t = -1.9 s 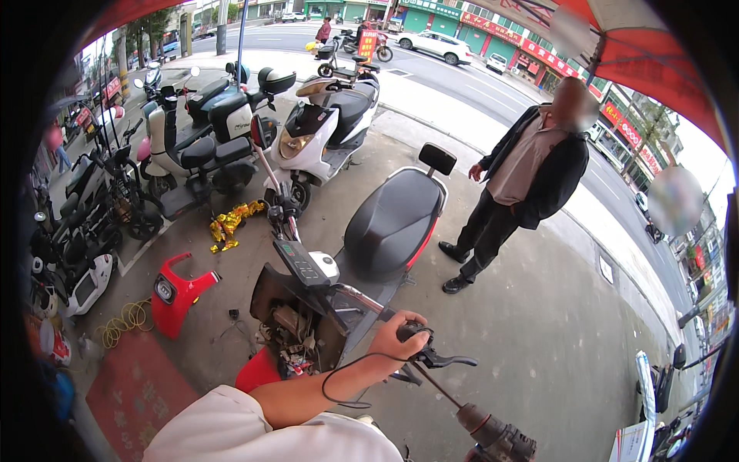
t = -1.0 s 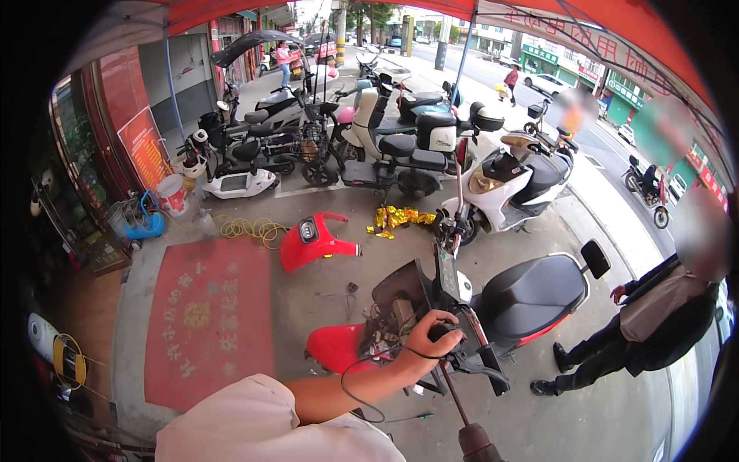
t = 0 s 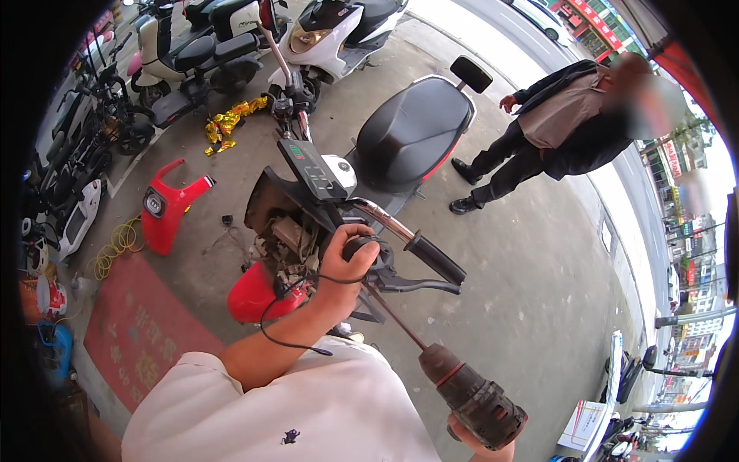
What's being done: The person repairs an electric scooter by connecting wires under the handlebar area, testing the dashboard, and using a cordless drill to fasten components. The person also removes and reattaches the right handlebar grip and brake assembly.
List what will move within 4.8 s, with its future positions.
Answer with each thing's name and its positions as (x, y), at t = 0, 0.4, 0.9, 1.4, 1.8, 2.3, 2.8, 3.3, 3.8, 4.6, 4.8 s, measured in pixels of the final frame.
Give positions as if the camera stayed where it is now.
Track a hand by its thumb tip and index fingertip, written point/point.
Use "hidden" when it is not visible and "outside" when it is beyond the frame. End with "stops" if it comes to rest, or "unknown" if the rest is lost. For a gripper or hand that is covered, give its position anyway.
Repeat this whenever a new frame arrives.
cordless drill: (476, 401) (471, 405) (550, 231) (401, 124) (404, 127) (408, 132) stops
black brake lever assembly: (379, 268) (355, 257) (300, 275) (344, 355) (369, 309) (363, 303) (330, 294) (352, 307) (279, 322) (377, 275) (389, 258)
black switch housing half with cable: (358, 248) (334, 239) (303, 248) (332, 340) (354, 289) (371, 277) (342, 273) (372, 294) (564, 204) (404, 222) (413, 215)
left hand: (375, 244)/(371, 233) (349, 229)/(347, 217) (277, 238)/(303, 235) (317, 355)/(322, 332) (357, 304)/(351, 275) (346, 254)/(358, 238) (274, 318)/(266, 303) (345, 290)/(347, 290) (256, 307)/(276, 310) (367, 263)/(369, 259) (380, 250)/(381, 247)
right hand: (462, 410)/(462, 413) (447, 423)/(454, 400) (522, 256)/(533, 230) (411, 135)/(414, 121) (398, 127)/(398, 115) (359, 301)/(352, 264) (328, 281)/(331, 252) (372, 304)/(364, 271) (554, 206)/(555, 191) (408, 225)/(390, 210) (422, 217)/(404, 203)

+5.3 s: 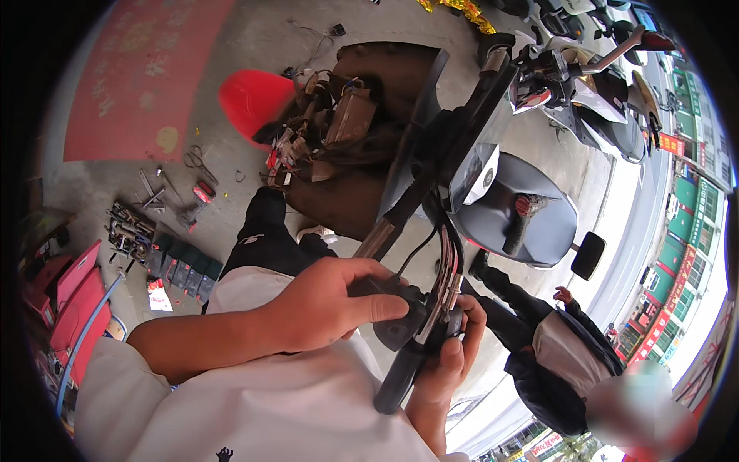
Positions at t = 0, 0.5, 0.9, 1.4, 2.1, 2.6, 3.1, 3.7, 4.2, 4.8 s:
black brake lever assembly: (393, 318) (398, 323) (399, 322) (403, 322) (398, 333) (397, 334) (398, 328) (406, 312) (410, 304) (411, 309)
black switch housing half with cable: (451, 323) (447, 324) (440, 320) (436, 327) (442, 331) (443, 333) (447, 329) (454, 320) (453, 308) (458, 317)
black rubber handlebar grip: (400, 378) (400, 378) (400, 378) (400, 378) (400, 378) (397, 378) (396, 377) (398, 371) (399, 360) (400, 377)
left hand: (406, 306)/(397, 297) (397, 318)/(399, 301) (401, 311)/(396, 297) (422, 314)/(421, 285) (441, 316)/(443, 296) (444, 316)/(445, 300) (448, 314)/(447, 298) (456, 294)/(453, 293) (460, 283)/(456, 285) (465, 294)/(456, 293)
right hand: (460, 343)/(452, 299) (451, 346)/(450, 302) (441, 341)/(443, 298) (418, 347)/(445, 302) (407, 367)/(387, 348) (386, 376)/(387, 372) (377, 364)/(386, 364) (382, 352)/(387, 360) (389, 341)/(394, 349) (394, 360)/(402, 360)

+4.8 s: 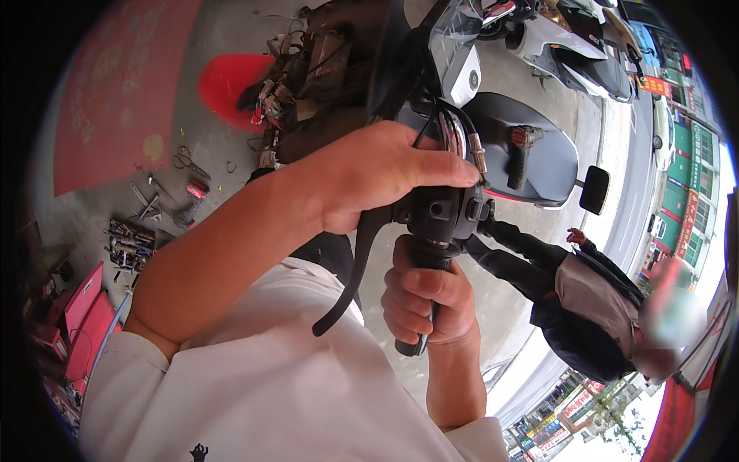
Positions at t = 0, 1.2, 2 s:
right hand: (410, 277)/(420, 281) (394, 276)/(400, 284) (400, 275)/(414, 284)

